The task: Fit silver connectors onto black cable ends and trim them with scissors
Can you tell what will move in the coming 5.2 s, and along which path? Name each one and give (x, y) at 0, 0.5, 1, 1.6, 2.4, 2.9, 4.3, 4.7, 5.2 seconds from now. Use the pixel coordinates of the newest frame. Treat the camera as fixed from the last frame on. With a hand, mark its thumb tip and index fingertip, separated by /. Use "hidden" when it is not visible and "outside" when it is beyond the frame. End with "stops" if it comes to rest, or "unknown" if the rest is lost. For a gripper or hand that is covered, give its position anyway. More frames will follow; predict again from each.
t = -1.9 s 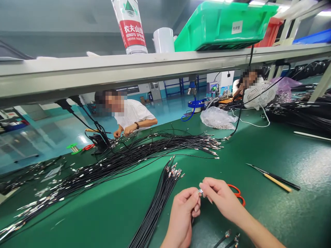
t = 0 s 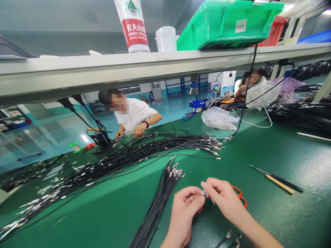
orange-handled scissors: (237, 196) (237, 196) (237, 196) (237, 196) (198, 181) (201, 186) (205, 186) (206, 182) (205, 186)
black cable with silver connector: (202, 194) (202, 193) (202, 192) (196, 189) (198, 194) (197, 193) (198, 194) (198, 191) (201, 195)
left hand: (206, 197)/(204, 195) (204, 196)/(204, 198) (203, 194)/(204, 198) (198, 192)/(198, 191) (198, 195)/(200, 199) (199, 194)/(199, 196) (201, 196)/(199, 198) (199, 194)/(199, 194) (202, 195)/(201, 199)
right hand: (203, 183)/(214, 198) (204, 183)/(215, 197) (203, 183)/(216, 197) (235, 163)/(230, 164) (214, 180)/(211, 175) (213, 191)/(209, 187) (213, 192)/(210, 190) (209, 188)/(209, 185) (202, 193)/(205, 191)

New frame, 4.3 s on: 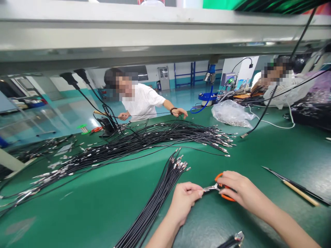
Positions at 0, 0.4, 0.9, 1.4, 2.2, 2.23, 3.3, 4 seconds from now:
orange-handled scissors: (220, 187) (224, 184) (220, 190) (221, 190) (225, 189) (225, 189) (226, 193) (224, 185)
black cable with silver connector: (203, 190) (204, 187) (207, 191) (207, 190) (207, 194) (207, 194) (208, 198) (204, 185)
left hand: (207, 193)/(204, 193) (205, 191)/(204, 189) (208, 192)/(206, 196) (207, 194)/(207, 193) (210, 197)/(206, 196) (210, 198)/(207, 196) (210, 201)/(208, 199) (204, 191)/(204, 189)
right hand: (219, 190)/(216, 187) (216, 185)/(217, 183) (208, 190)/(212, 188) (209, 189)/(212, 187) (226, 194)/(222, 190) (226, 195)/(222, 190) (223, 195)/(223, 196) (222, 182)/(220, 183)

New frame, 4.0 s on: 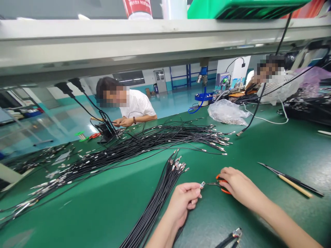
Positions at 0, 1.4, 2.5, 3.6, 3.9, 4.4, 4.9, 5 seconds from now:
orange-handled scissors: (220, 183) (227, 178) stops
black cable with silver connector: (202, 185) (207, 193) stops
left hand: (202, 191)/(202, 189) (207, 192)/(209, 199) (206, 193)/(212, 198) (207, 191)/(211, 197) (211, 195)/(209, 194) (207, 195)/(207, 194) (213, 199)/(210, 195) (213, 199)/(209, 195)
right hand: (220, 180)/(217, 182) (210, 189)/(217, 201) (211, 190)/(221, 201) (210, 188)/(218, 199) (210, 186)/(216, 197) (210, 188)/(212, 199) (211, 187)/(216, 197) (211, 186)/(216, 197)

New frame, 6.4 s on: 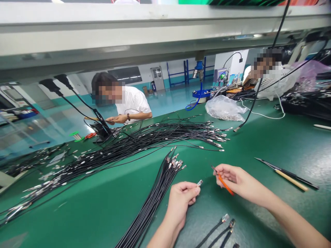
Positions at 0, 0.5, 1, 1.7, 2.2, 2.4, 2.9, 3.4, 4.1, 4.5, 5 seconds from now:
orange-handled scissors: (222, 180) (215, 180) (214, 180) (212, 182) (212, 182) (213, 179) (215, 185) stops
black cable with silver connector: (199, 183) (197, 183) (197, 183) (197, 183) (196, 182) (196, 182) (204, 190) (205, 189) (205, 190) stops
left hand: (202, 189)/(199, 189) (201, 188)/(197, 189) (202, 188)/(197, 189) (202, 189)/(197, 189) (199, 186)/(196, 188) (198, 186)/(196, 186) (207, 194)/(205, 194) (207, 191)/(207, 197) (206, 189)/(208, 199) (203, 188)/(207, 198) (208, 190)/(208, 196)
right hand: (218, 180)/(215, 178) (217, 183)/(212, 177) (217, 183)/(211, 177) (215, 184)/(210, 180) (213, 186)/(208, 181) (217, 182)/(211, 177) (206, 185)/(207, 182) (205, 187)/(209, 184) stops

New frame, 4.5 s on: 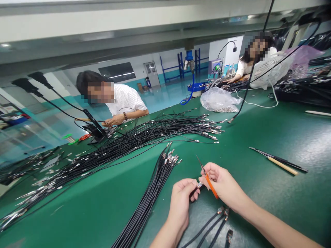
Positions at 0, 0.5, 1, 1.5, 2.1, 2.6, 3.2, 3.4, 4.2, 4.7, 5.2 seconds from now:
orange-handled scissors: (208, 180) (209, 180) (210, 179) (211, 178) (222, 185) (220, 188) (220, 190) (221, 190) (221, 183) (220, 188) (220, 188)
black cable with silver connector: (199, 185) (200, 185) (201, 183) (201, 185) (203, 191) (205, 197) stops
left hand: (197, 181)/(200, 191) (202, 183)/(202, 189) (202, 183)/(201, 188) (202, 189)/(200, 188) (204, 195)/(202, 195) (204, 200)/(204, 197) (204, 202)/(204, 199) stops
right hand: (199, 181)/(204, 177) (200, 181)/(204, 176) (200, 180)/(205, 176) (200, 180)/(205, 176) (224, 193)/(220, 190) (224, 194)/(221, 195) (224, 195)/(221, 196) (223, 196)/(221, 196) (221, 189)/(217, 184) (220, 194)/(217, 191) (220, 193)/(219, 192)

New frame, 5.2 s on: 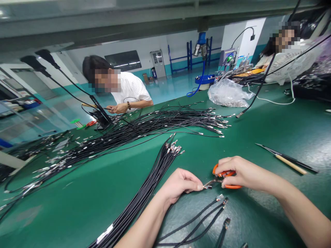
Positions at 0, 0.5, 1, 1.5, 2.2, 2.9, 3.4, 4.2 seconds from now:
orange-handled scissors: (221, 178) (219, 176) (217, 174) (217, 174) (222, 166) (230, 165) stops
black cable with silver connector: (206, 187) (204, 185) (203, 184) (203, 184) (196, 169) (198, 172) (200, 171) hidden
left hand: (204, 189)/(204, 189) (201, 187)/(202, 187) (199, 186)/(201, 186) (200, 186)/(201, 186) (195, 174)/(193, 175) (201, 172)/(200, 177) (202, 174)/(200, 175) (184, 181)/(188, 179)
right hand: (221, 183)/(219, 182) (219, 180)/(214, 178) (216, 178)/(213, 176) (216, 177)/(215, 177) (222, 161)/(223, 165) (201, 168)/(206, 179) (202, 166)/(206, 175) (212, 212)/(215, 224)

